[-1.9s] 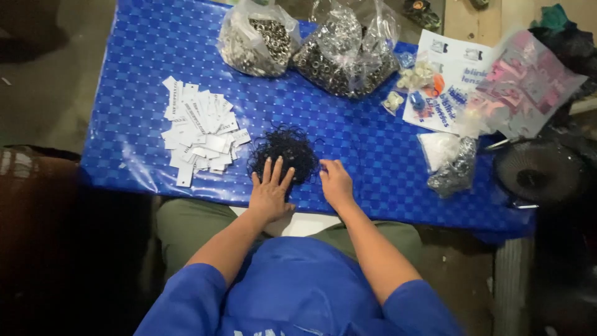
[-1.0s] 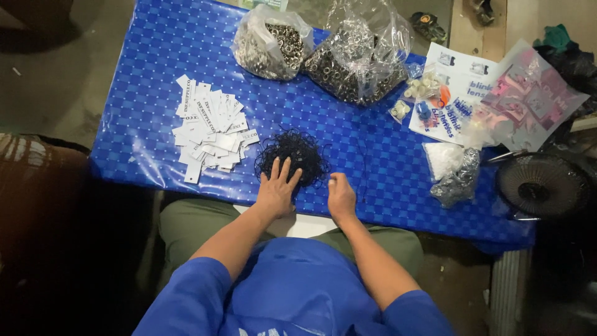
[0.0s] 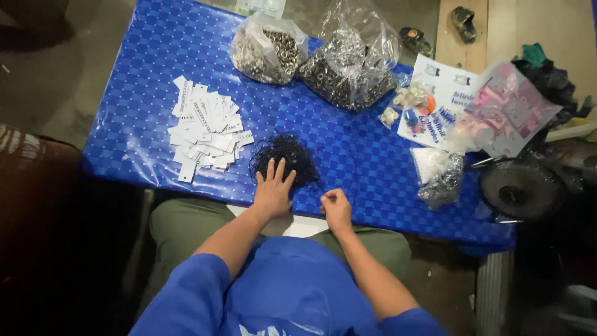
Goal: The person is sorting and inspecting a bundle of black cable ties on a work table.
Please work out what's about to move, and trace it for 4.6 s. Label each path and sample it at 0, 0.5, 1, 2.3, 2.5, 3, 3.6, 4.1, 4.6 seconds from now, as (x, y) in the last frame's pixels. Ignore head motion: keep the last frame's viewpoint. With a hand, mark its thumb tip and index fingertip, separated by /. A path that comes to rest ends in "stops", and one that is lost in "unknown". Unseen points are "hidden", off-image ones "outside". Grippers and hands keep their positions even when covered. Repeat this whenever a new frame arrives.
thin black tie: (318, 188) (313, 188) (333, 188) (354, 178) hidden hidden hidden hidden hidden
left hand: (289, 204)/(293, 173) (306, 200)/(320, 180) (304, 181)/(298, 186) (290, 203)/(289, 170) (290, 202)/(288, 169) (288, 200)/(288, 167) (284, 202)/(286, 165) (283, 203)/(289, 166) (288, 199)/(293, 171)
right hand: (324, 197)/(326, 197) (317, 197)/(314, 194) (361, 195)/(358, 189) (354, 200)/(354, 192) (352, 200)/(352, 193) (351, 195)/(353, 186) (298, 184)/(299, 176) (293, 183)/(296, 182) (333, 182)/(332, 181)

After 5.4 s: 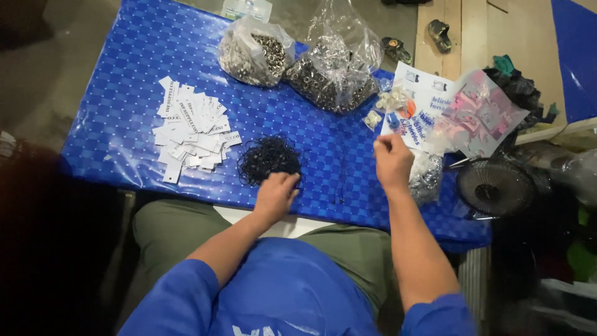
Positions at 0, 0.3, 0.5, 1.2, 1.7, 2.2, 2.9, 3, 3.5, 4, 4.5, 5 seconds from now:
thin black tie: (343, 159) (363, 171) (346, 186) hidden hidden hidden hidden hidden hidden hidden hidden hidden
thin black tie: hidden hidden hidden hidden hidden (296, 171) (310, 190) (316, 188) (345, 166) (351, 180) (346, 180) hidden
left hand: (295, 191)/(297, 177) (272, 203)/(275, 175) (276, 206)/(278, 176) (271, 201)/(271, 167) (268, 207)/(272, 178) (269, 210)/(273, 181) (312, 199)/(307, 196) (305, 192)/(303, 192) (282, 189)/(280, 174) (275, 202)/(280, 178) (275, 203)/(279, 178) (273, 207)/(277, 181)
right hand: (377, 145)/(377, 143) (381, 154)/(379, 156) (355, 194)/(355, 194) (302, 194)/(301, 191) (281, 182)/(283, 174) (301, 172)/(299, 165) (316, 187)/(315, 188) (328, 186)/(327, 186) (368, 160)/(369, 154) (359, 177)/(358, 171) (349, 203)/(347, 198) (292, 167)/(290, 162)

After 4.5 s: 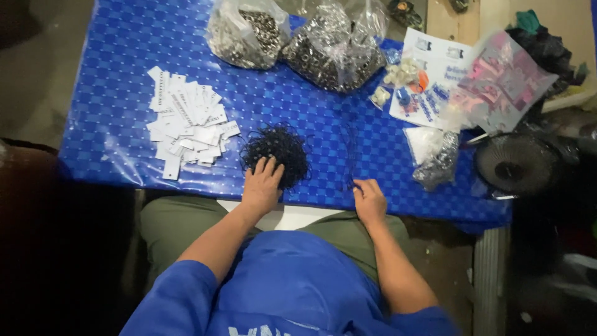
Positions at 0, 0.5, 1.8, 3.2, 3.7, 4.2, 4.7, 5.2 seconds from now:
thin black tie: hidden (291, 151) (341, 163) hidden hidden hidden hidden hidden
thin black tie: hidden hidden hidden hidden hidden (299, 158) (301, 172) (303, 179)
left hand: (278, 193)/(281, 167) (277, 197)/(280, 170) (278, 198)/(282, 172) (264, 162)/(261, 153) (275, 165)/(272, 164) (284, 150)/(289, 144) (294, 134)/(301, 126) (280, 149)/(276, 134)
right hand: (357, 188)/(355, 183) (294, 154)/(292, 149) (347, 142)/(343, 143) (319, 175)/(318, 170) (281, 170)/(278, 159) (304, 162)/(305, 153) (303, 173)/(304, 166) (311, 182)/(308, 179)

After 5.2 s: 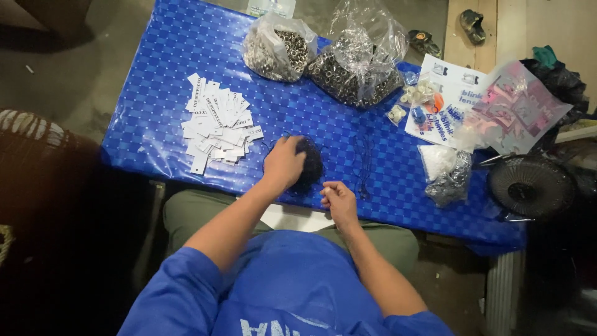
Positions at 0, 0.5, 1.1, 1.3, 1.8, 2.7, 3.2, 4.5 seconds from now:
thin black tie: (320, 186) (321, 185) (336, 176) (333, 181) (339, 172) (368, 170) (364, 166) hidden
left hand: (302, 153)/(299, 140) (303, 180)/(302, 154) (319, 154)/(321, 149) (296, 173)/(287, 157) (315, 178)/(314, 177) (303, 178)/(299, 175) (296, 166)/(298, 159) (303, 152)/(306, 158)
right hand: (327, 189)/(325, 186) (329, 190)/(327, 184) (347, 178)/(347, 173) (344, 184)/(344, 180) (361, 170)/(361, 165) (370, 189)/(371, 188) (361, 188)/(364, 188) (318, 167)/(320, 158)

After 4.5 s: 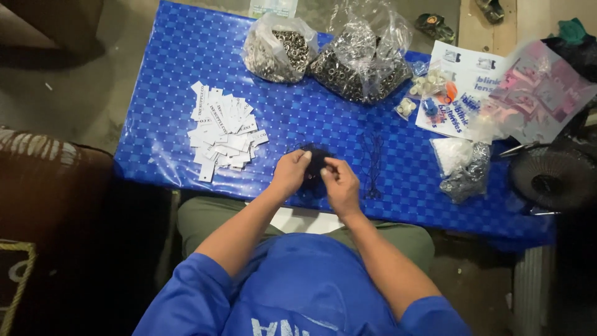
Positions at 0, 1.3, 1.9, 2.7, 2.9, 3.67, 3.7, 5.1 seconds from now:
thin black tie: (322, 166) (343, 156) (394, 130) (373, 169) hidden hidden hidden hidden
thin black tie: hidden hidden hidden hidden hidden (330, 163) (331, 162) (374, 133)
left hand: (308, 154)/(313, 159) (316, 166)/(318, 165) (307, 190)/(306, 176) (308, 181)/(298, 155) (308, 179)/(305, 157) (304, 173)/(303, 166) (305, 172)/(304, 165) (322, 167)/(319, 165)
right hand: (324, 170)/(325, 160) (366, 152)/(366, 156) (407, 105)/(404, 104) (375, 193)/(375, 190) (340, 180)/(339, 177) (337, 165)/(334, 162) (338, 163)/(335, 159) (403, 113)/(397, 107)

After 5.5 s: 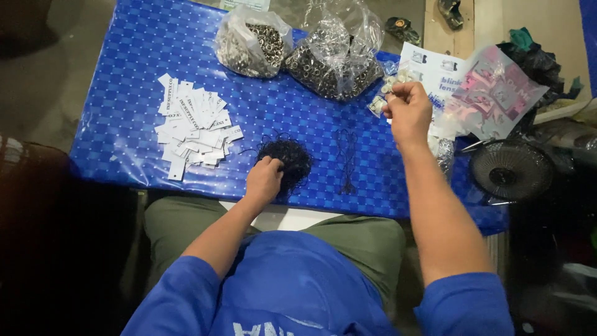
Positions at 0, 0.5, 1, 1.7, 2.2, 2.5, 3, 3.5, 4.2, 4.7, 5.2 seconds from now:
thin black tie: (381, 119) (347, 164) hidden hidden hidden hidden hidden hidden hidden hidden hidden
thin black tie: hidden hidden hidden (299, 171) (305, 149) (317, 135) (360, 129) (354, 165) hidden hidden hidden
left hand: (280, 174)/(280, 168) (273, 171)/(268, 159) (277, 176)/(276, 163) (280, 177)/(275, 158) (290, 164)/(287, 163) (289, 163)/(287, 164) (282, 192)/(283, 166) (280, 193)/(282, 167) (278, 192)/(278, 165) (277, 197)/(280, 166) (275, 172)/(277, 164)
right hand: (393, 96)/(394, 90) (349, 182)/(349, 179) (316, 174)/(317, 172) (301, 173)/(302, 174) (320, 144)/(315, 136) (337, 126)/(333, 117) (367, 110)/(367, 103) (359, 176)/(360, 173) (311, 183)/(310, 178) (301, 180)/(302, 178) (314, 182)/(314, 179)

